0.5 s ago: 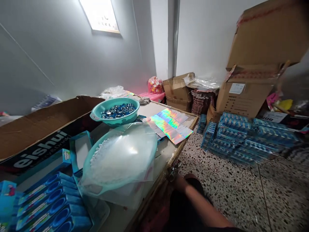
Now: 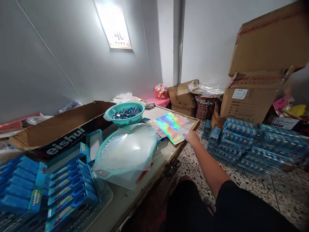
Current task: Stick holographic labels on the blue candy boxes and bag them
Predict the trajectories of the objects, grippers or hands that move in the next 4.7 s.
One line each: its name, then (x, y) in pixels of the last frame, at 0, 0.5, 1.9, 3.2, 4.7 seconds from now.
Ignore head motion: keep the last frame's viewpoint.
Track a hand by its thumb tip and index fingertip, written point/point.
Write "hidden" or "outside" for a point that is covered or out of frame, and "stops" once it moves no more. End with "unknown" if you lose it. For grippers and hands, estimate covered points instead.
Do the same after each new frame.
holographic label sheet: (173, 131) (228, 154) (184, 174) outside (154, 135)
small holographic label strip: hidden hidden hidden (174, 196) (86, 210)
right hand: (184, 131)/(188, 131) (235, 149)/(232, 148) (193, 166)/(191, 165) (210, 183)/(207, 179) unknown

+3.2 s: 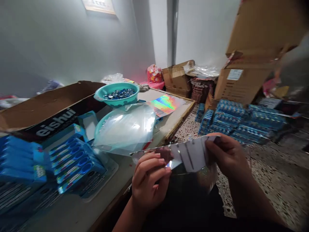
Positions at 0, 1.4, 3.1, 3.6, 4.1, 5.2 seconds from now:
holographic label sheet: (179, 157) (155, 106) (155, 106) (161, 103) (170, 100) (82, 119)
small holographic label strip: (173, 164) (81, 180) (91, 173) (79, 186) stops
left hand: (165, 168)/(170, 172) (32, 188)/(38, 181) (68, 179)/(66, 179) unknown

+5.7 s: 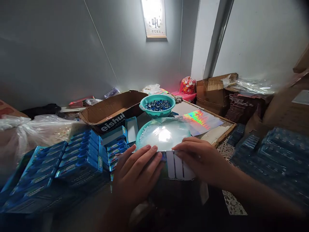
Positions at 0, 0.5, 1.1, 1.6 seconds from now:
holographic label sheet: (170, 165) (171, 165) (159, 161) (167, 151)
left hand: (158, 160)/(162, 156) (158, 162)/(162, 157) (162, 172)/(167, 173) (124, 172)/(114, 176)
right hand: (177, 153)/(172, 155) (177, 153)/(171, 155) (180, 147)/(174, 149) (191, 131)/(188, 131)

